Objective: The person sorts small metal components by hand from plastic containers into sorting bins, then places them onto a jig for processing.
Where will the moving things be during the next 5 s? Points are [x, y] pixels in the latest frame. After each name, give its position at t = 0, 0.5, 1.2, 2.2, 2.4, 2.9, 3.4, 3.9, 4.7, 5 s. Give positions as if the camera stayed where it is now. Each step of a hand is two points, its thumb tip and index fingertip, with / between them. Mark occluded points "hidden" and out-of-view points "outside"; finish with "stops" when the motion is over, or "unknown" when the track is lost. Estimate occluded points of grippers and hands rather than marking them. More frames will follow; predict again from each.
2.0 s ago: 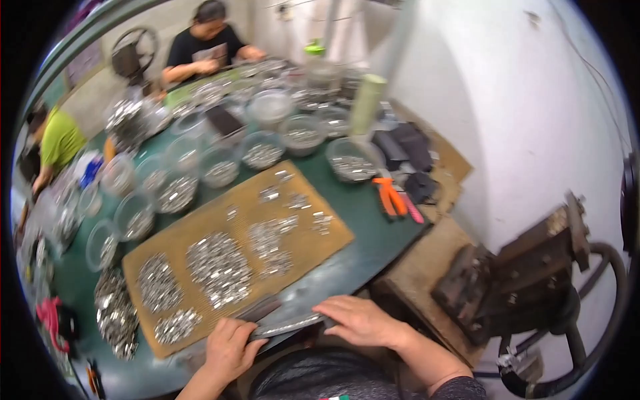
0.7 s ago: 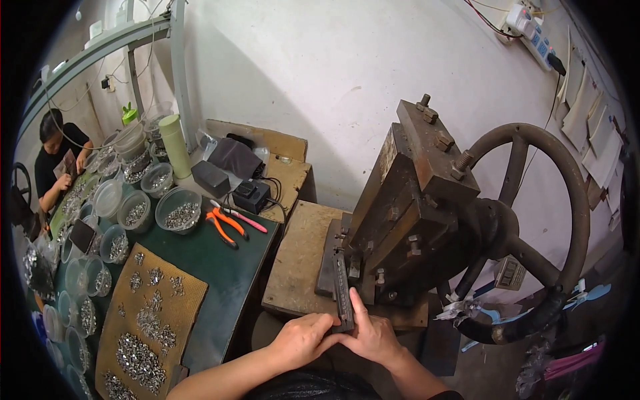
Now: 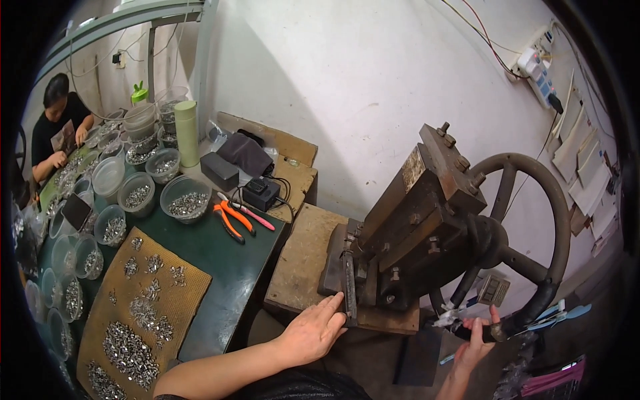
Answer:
long dark metal jig: [350, 287] [346, 270] [348, 264] [346, 263] [348, 270] [335, 287] outside outside hidden hidden
left hand: [344, 331]/[337, 320] [337, 302]/[334, 288] [353, 296]/[350, 260] [354, 292]/[347, 257] [357, 296]/[352, 260] [336, 297]/[321, 290] outside outside outside outside
right hand: [477, 319]/[493, 305] [543, 278]/[546, 263] [519, 303]/[533, 291] [550, 225]/[546, 222] [519, 305]/[531, 294] [534, 297]/[558, 281] [242, 363]/[228, 360] [198, 399]/[191, 399] [242, 398]/[225, 398] outside

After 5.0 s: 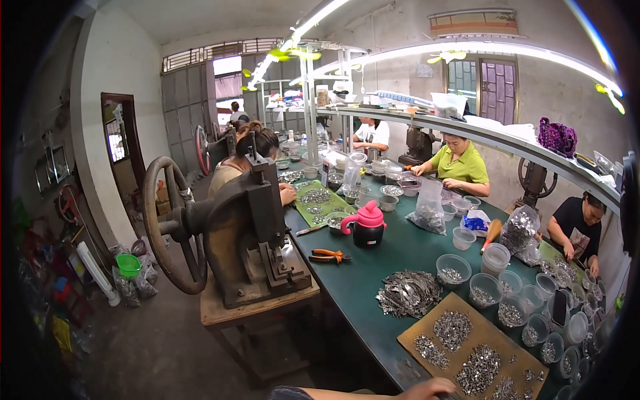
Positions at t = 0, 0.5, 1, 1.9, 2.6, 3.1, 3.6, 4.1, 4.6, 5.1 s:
left hand: [438, 399]/[448, 393] [445, 397]/[450, 388] outside [431, 287]/[435, 279] [465, 365]/[474, 362] [466, 365]/[474, 361] [464, 366]/[472, 362] [464, 365]/[473, 361] [467, 365]/[474, 361] [471, 367]/[478, 364]
right hand: outside outside outside outside/[494, 395] [523, 376]/[525, 374] [517, 379]/[521, 379] [514, 383]/[517, 382] [485, 390]/[490, 384] [489, 387]/[493, 383] [524, 392]/[534, 384]

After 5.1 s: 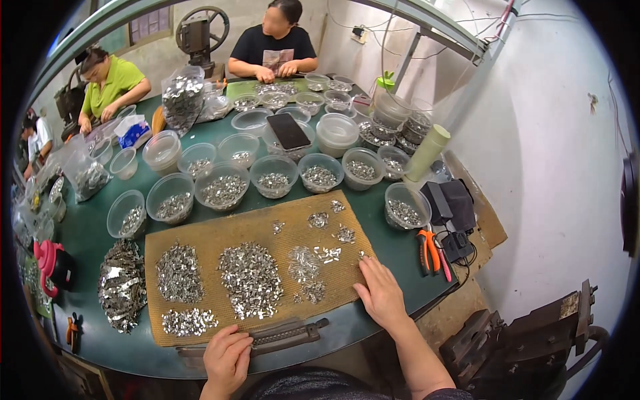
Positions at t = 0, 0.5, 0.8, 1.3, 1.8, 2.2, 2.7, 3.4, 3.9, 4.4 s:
long dark metal jig: [279, 338] [283, 336] [287, 334] [287, 334] [287, 334] [287, 334] [287, 334] [292, 341] [303, 333] [291, 338]
left hand: [247, 347]/[249, 342] [265, 332]/[270, 324] [299, 310]/[308, 300] [347, 268]/[350, 262] [355, 258]/[356, 255] [356, 258]/[355, 254] [306, 303]/[303, 298] [289, 342]/[288, 336] [298, 334]/[297, 328] [290, 336]/[288, 328]
right hand: [356, 286]/[359, 269] [367, 276]/[373, 252] [356, 273]/[363, 248] [365, 300]/[370, 277] [387, 269]/[389, 265] [382, 267]/[386, 266] [376, 277]/[379, 274] [300, 340]/[298, 333] [339, 321]/[338, 315] [373, 277]/[375, 276]

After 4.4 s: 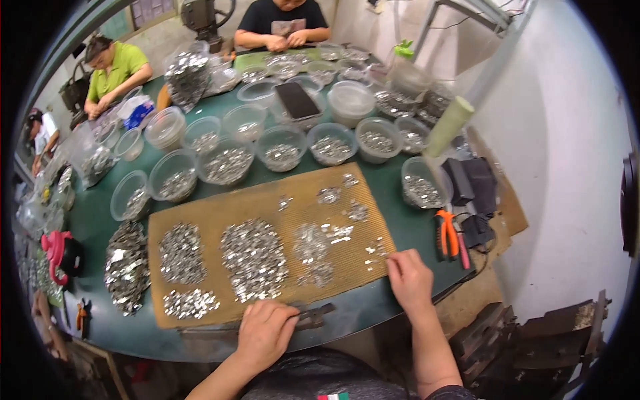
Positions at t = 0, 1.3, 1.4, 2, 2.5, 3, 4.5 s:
long dark metal jig: [298, 321] [265, 326] [263, 326] [254, 340] stops
left hand: [296, 319]/[294, 312] [222, 325]/[216, 320] [209, 324]/[204, 319] [185, 330]/[180, 326] [183, 314]/[179, 309] [195, 307]/[193, 305] [195, 315]/[192, 309]
right hand: [392, 259]/[394, 258] [290, 328]/[286, 323] [286, 329]/[283, 323] [225, 329]/[221, 323] [207, 317]/[210, 312] [208, 321]/[211, 317] [225, 323]/[220, 317]

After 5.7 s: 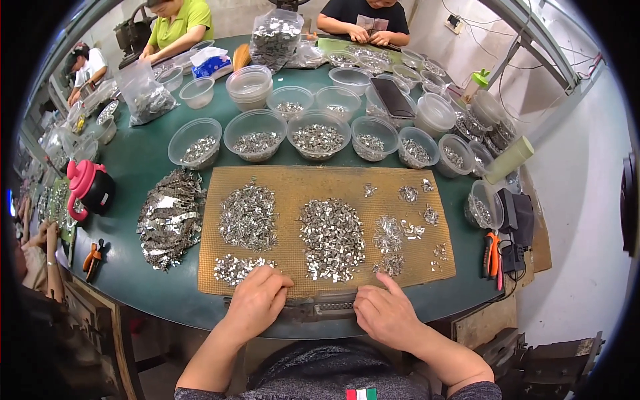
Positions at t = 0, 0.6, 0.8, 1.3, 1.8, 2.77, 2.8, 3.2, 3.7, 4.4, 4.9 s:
long dark metal jig: [334, 307] [329, 320] [329, 320] [329, 320] [329, 320] [329, 320] [329, 320] [329, 320] [338, 306] [350, 306] [342, 303]
left hand: [285, 289]/[287, 284] [267, 293]/[267, 287] [269, 292]/[269, 287] [267, 326]/[264, 318] [297, 345]/[294, 339] [309, 335]/[302, 330] [310, 335]/[303, 329] [281, 343]/[280, 333] [327, 309]/[323, 303] [349, 313]/[350, 307] [339, 311]/[340, 301]
right hand: [357, 311]/[357, 306] [302, 304]/[298, 298] [291, 298]/[286, 292] [279, 328]/[273, 319] [304, 359]/[299, 347] [371, 364]/[372, 353] [374, 358]/[375, 348] [359, 366]/[358, 363] [365, 313]/[366, 307] [380, 306]/[381, 299] [379, 303]/[379, 296]

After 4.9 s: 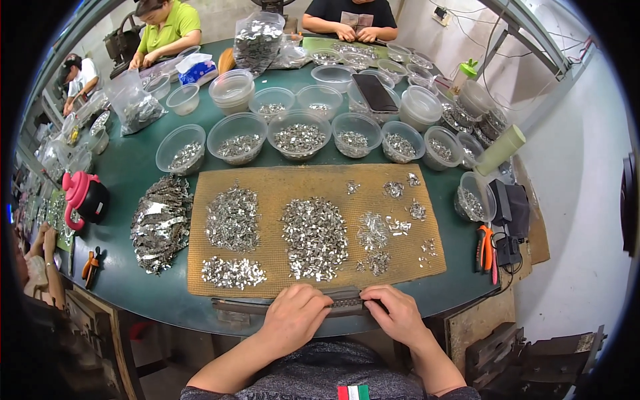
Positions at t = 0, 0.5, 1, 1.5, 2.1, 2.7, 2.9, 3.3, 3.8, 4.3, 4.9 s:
long dark metal jig: [337, 304] [321, 318] [321, 318] [321, 318] [321, 318] [321, 318] [321, 318] [321, 318] [321, 318] [321, 318] [325, 310]
left hand: [328, 311]/[329, 302] [261, 316]/[258, 311] [251, 298]/[248, 294] [251, 297]/[251, 291] [251, 298]/[251, 294] [252, 299]/[253, 293] [253, 297]/[252, 292] [257, 298]/[256, 294] [250, 297]/[251, 292] [262, 300]/[262, 295] [265, 292]/[264, 287]
right hand: [368, 303]/[368, 297] [316, 302]/[311, 295] [267, 290]/[274, 285] [271, 287]/[276, 283] [267, 286]/[275, 283] [269, 286]/[273, 281] [269, 282]/[277, 281] [273, 279]/[274, 275] [271, 278]/[270, 272] [280, 283]/[281, 280] [335, 313]/[334, 307]

